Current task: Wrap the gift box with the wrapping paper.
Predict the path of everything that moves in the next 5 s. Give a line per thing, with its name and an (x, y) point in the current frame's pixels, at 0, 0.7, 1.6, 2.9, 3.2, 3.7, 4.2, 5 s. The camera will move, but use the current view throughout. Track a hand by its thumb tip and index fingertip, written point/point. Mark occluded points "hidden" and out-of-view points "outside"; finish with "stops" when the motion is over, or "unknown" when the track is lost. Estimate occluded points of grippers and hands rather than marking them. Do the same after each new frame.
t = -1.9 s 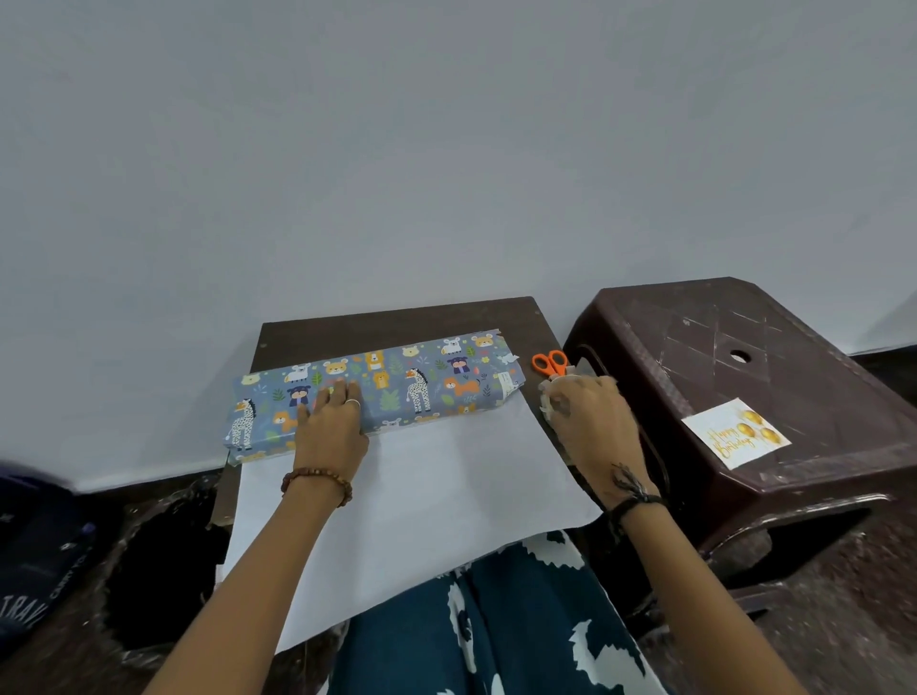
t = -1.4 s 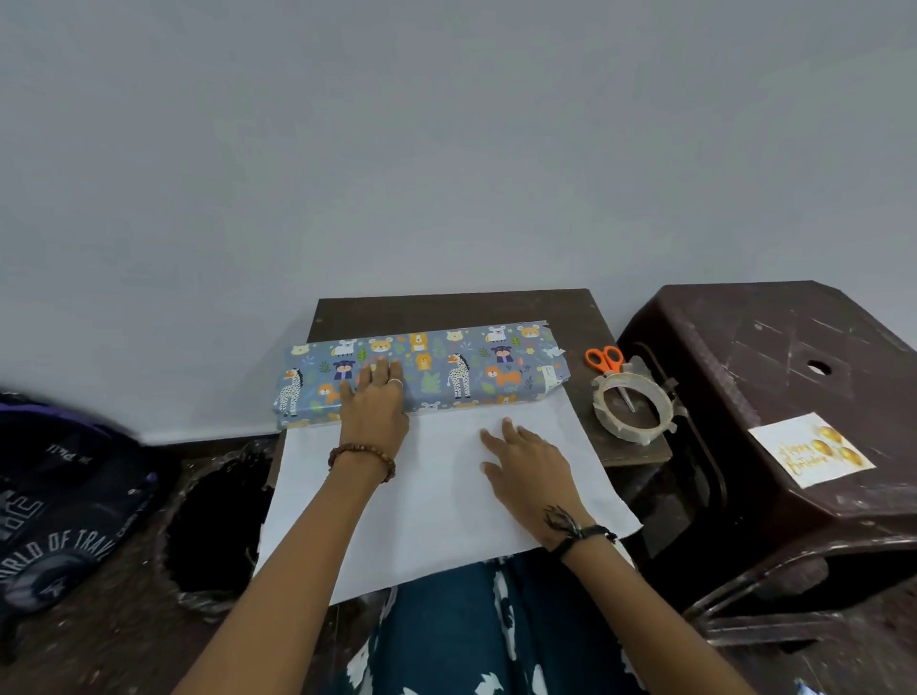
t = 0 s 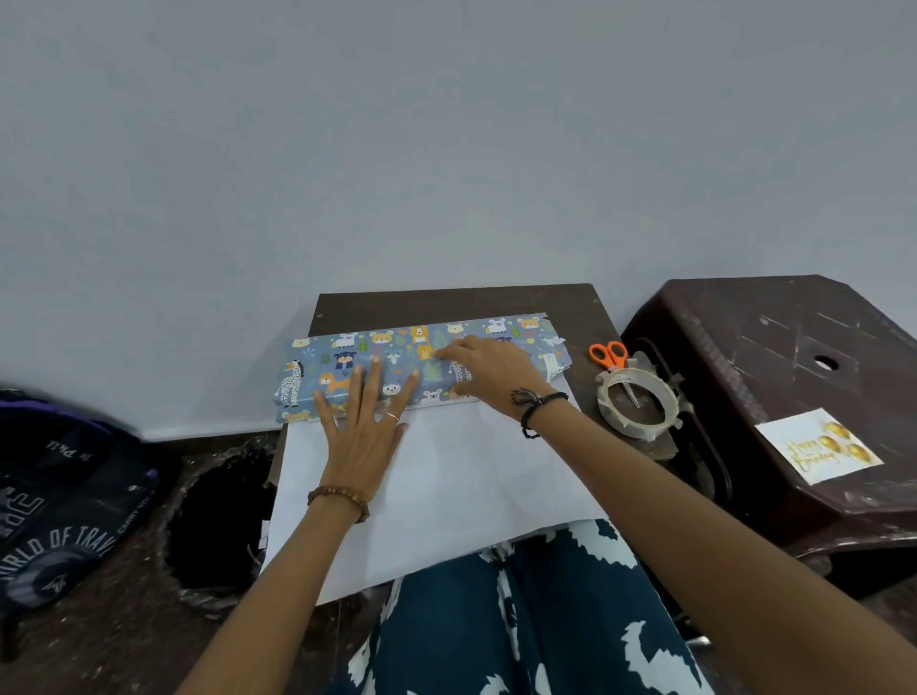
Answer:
small piece of clear tape: hidden hidden hidden hidden (528, 399) (451, 411) (435, 402) (432, 401)
left hand: (398, 427)/(410, 367) (411, 402)/(407, 372) (421, 391)/(414, 361) (424, 390)/(415, 360) (424, 392)/(413, 358) (423, 398)/(414, 360) (427, 398)/(414, 361) (438, 409)/(416, 381)
right hand: (449, 384)/(437, 346) (452, 382)/(439, 348) (575, 403)/(567, 383) (598, 410)/(608, 411) (523, 402)/(528, 404) (455, 408)/(460, 405) (449, 388)/(454, 394) (438, 390)/(447, 348)

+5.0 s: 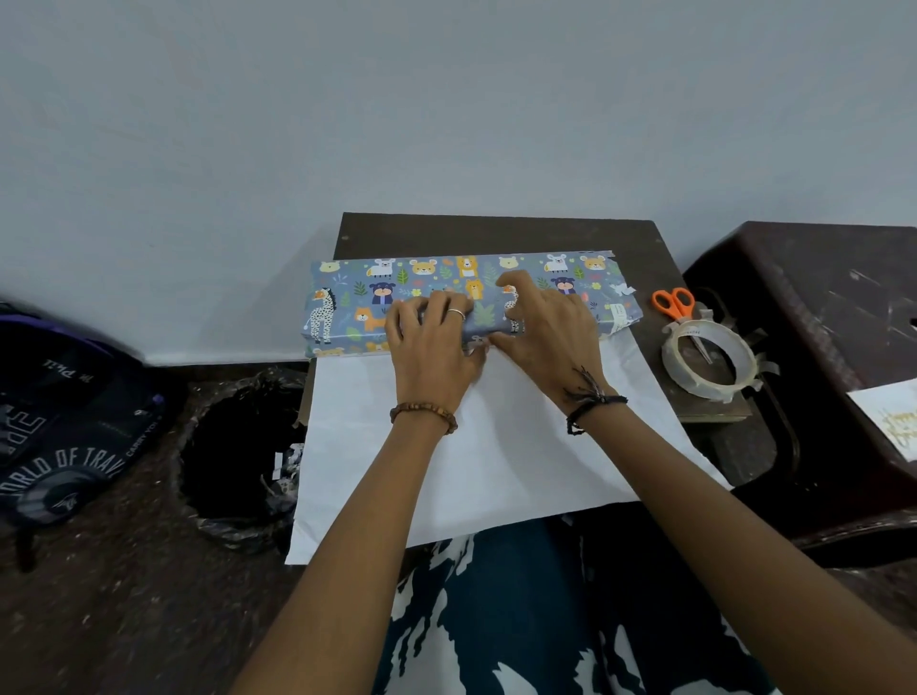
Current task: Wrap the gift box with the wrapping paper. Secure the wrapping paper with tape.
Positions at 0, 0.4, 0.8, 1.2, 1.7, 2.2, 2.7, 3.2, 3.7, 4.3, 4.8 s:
blue animal-print wrapping paper around gift box: (476, 341) (479, 340) (476, 346) (485, 348) (479, 313) (461, 304) (429, 321) (445, 320) (460, 320) (455, 321) (429, 308)
left hand: (484, 353)/(461, 319) (467, 359)/(450, 323) (483, 352)/(464, 297) (493, 319)/(468, 303) (483, 232)/(481, 214) (494, 309)/(455, 282) (490, 328)/(460, 266) (491, 311)/(465, 259) (499, 264)/(493, 292) (459, 333)/(470, 296) (426, 295)/(420, 251)
right hand: (488, 332)/(504, 284) (513, 321)/(506, 280) (542, 513)/(510, 424) (544, 386)/(556, 385) (505, 266)/(513, 252) (500, 272)/(507, 270) (467, 371)/(476, 356) (485, 321)/(474, 327) (541, 298)/(494, 330) (497, 352)/(492, 293) (442, 360)/(442, 253)

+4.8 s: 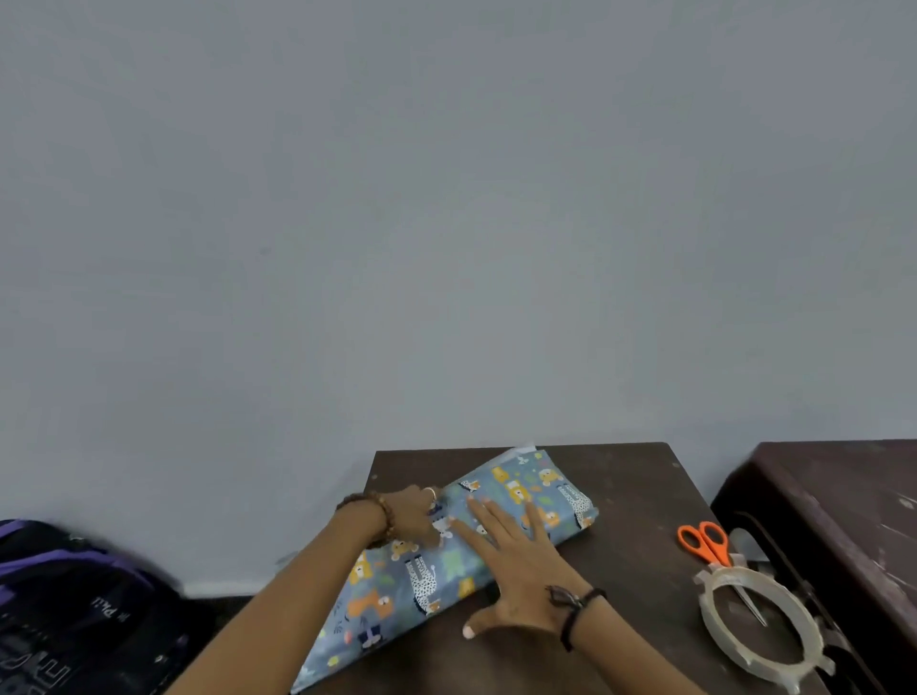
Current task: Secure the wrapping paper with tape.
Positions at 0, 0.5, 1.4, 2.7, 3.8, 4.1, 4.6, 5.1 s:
blue animal-print wrapping paper around gift box: (441, 556) (460, 580) (473, 566) (485, 581) (483, 582) (484, 583) (482, 584) (488, 574)
left hand: (440, 540)/(438, 490) (468, 513)/(476, 502) (464, 473)/(460, 481) (482, 548)/(483, 505) (469, 546)/(465, 496) (449, 541)/(418, 503) (384, 547)/(336, 520) (344, 522)/(356, 493)
right hand: (450, 624)/(450, 501) (466, 618)/(491, 578) (452, 598)/(460, 512) (504, 526)/(519, 560) (471, 555)/(488, 502) (476, 568)/(488, 505) (477, 566)/(489, 505) (477, 554)/(489, 503)

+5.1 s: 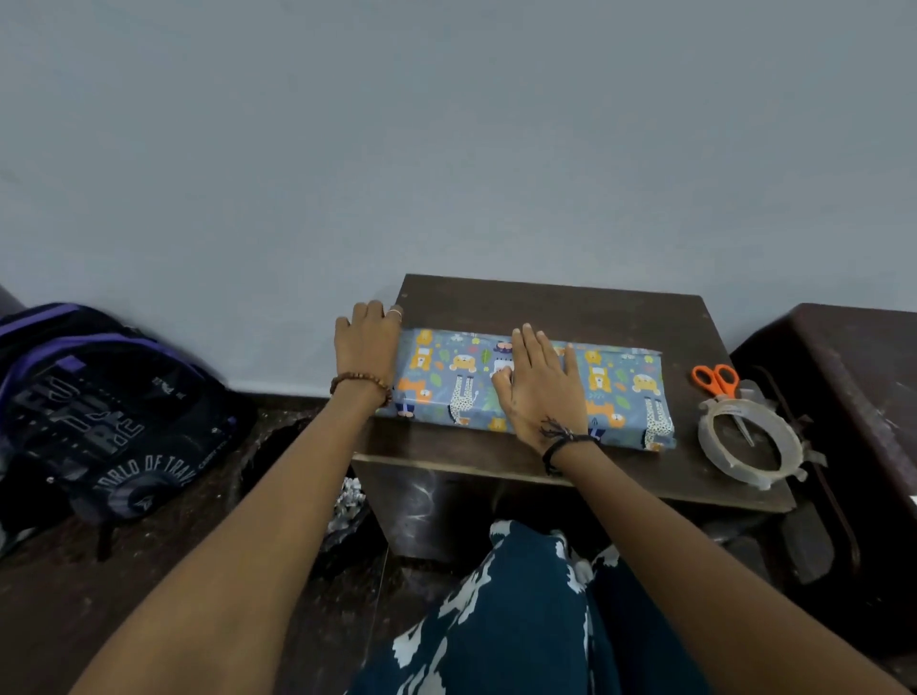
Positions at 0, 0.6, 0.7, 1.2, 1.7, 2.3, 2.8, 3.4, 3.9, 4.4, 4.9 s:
roll of clear tape: (749, 441) (749, 441) (749, 441) (749, 441) (749, 441) (749, 441) (749, 441) (749, 441) (766, 432) (762, 430) (760, 428)
left hand: (378, 326)/(389, 304) (380, 335)/(387, 321) (394, 342)/(393, 336) (503, 346)/(502, 322) (504, 345)/(500, 320) (526, 345)/(516, 321) (524, 323)/(512, 330) (511, 354)/(518, 330) stops
right hand: (502, 365)/(518, 325) (502, 366)/(517, 327) (502, 367)/(511, 327) (504, 366)/(517, 325) (558, 373)/(623, 336) (519, 377)/(541, 337) (497, 409)/(522, 357) (619, 385)/(624, 354) (711, 421)/(728, 409) (729, 421)/(727, 436) (707, 441)/(706, 437)

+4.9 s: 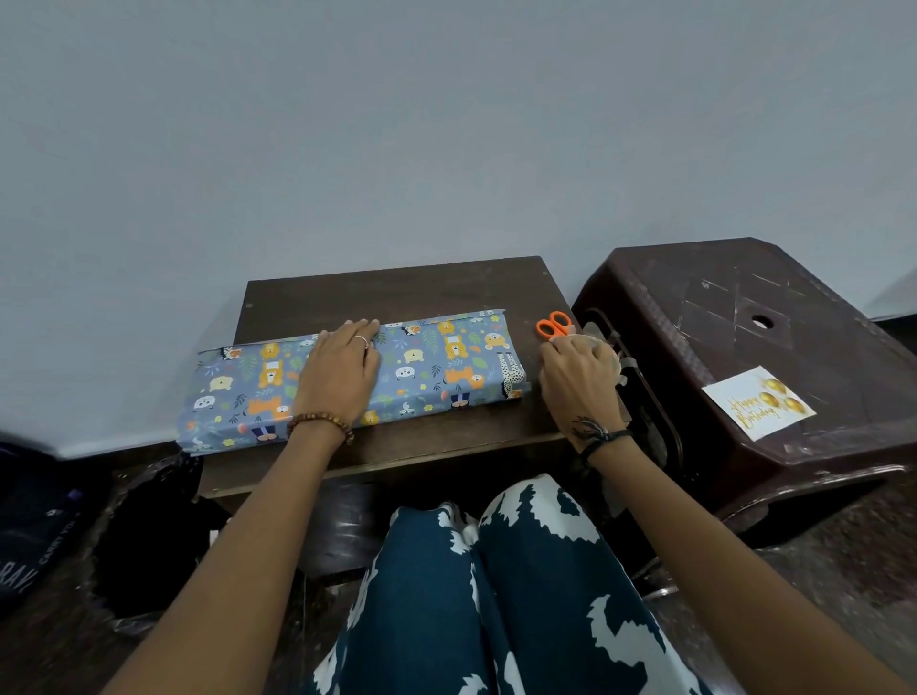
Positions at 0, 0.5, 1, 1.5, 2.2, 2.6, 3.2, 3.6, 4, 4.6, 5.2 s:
roll of clear tape: (595, 361) (592, 361) (577, 366) (569, 367) (580, 364) stops
left hand: (368, 341)/(371, 316) (368, 342)/(371, 317) (368, 341)/(371, 315) (368, 340)/(371, 314) (368, 342)/(371, 317) (369, 342)/(372, 316) (381, 315)/(378, 330) (367, 273)/(362, 287) (365, 313)/(370, 317) (370, 341)/(365, 311) (372, 342)/(367, 312)
right hand: (559, 383)/(556, 380) (561, 378)/(558, 382) (552, 340)/(556, 344) (559, 340)/(553, 346) (531, 458)/(545, 437) (552, 447)/(549, 418) (399, 360)/(398, 341) (340, 380)/(370, 325) (358, 359)/(379, 317) (383, 341)/(388, 343) (531, 358)/(540, 343)

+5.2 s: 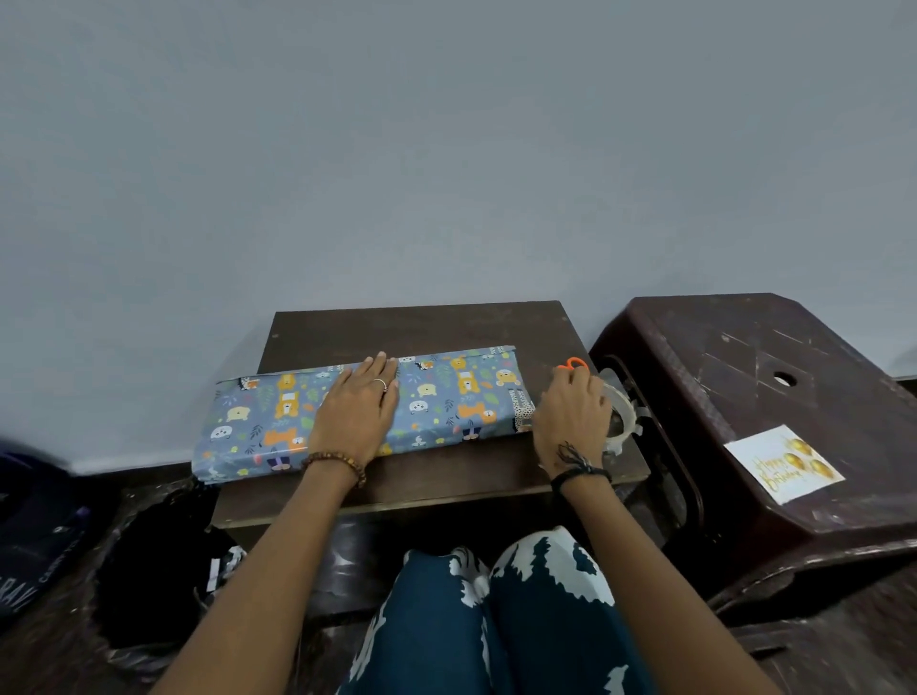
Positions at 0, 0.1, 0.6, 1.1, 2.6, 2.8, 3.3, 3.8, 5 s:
roll of clear tape: (610, 413) (610, 413) (606, 411) (599, 414) (592, 415) stops
small piece of clear tape: hidden hidden hidden hidden (414, 352) (396, 358) (378, 367) (387, 366) hidden
left hand: (392, 379)/(389, 348) (391, 378)/(389, 348) (390, 377)/(388, 348) (390, 376)/(388, 346) (381, 383)/(362, 339) (374, 386)/(350, 330) (371, 382)/(362, 358) (375, 383)/(372, 357) (374, 391)/(375, 359)
right hand: (549, 404)/(558, 389) (560, 409)/(565, 388) (561, 382)/(558, 374) (546, 429)/(543, 411) (418, 342)/(423, 308) (394, 356)/(413, 319) (375, 367)/(391, 328) (383, 361)/(394, 333) (390, 397)/(392, 344)

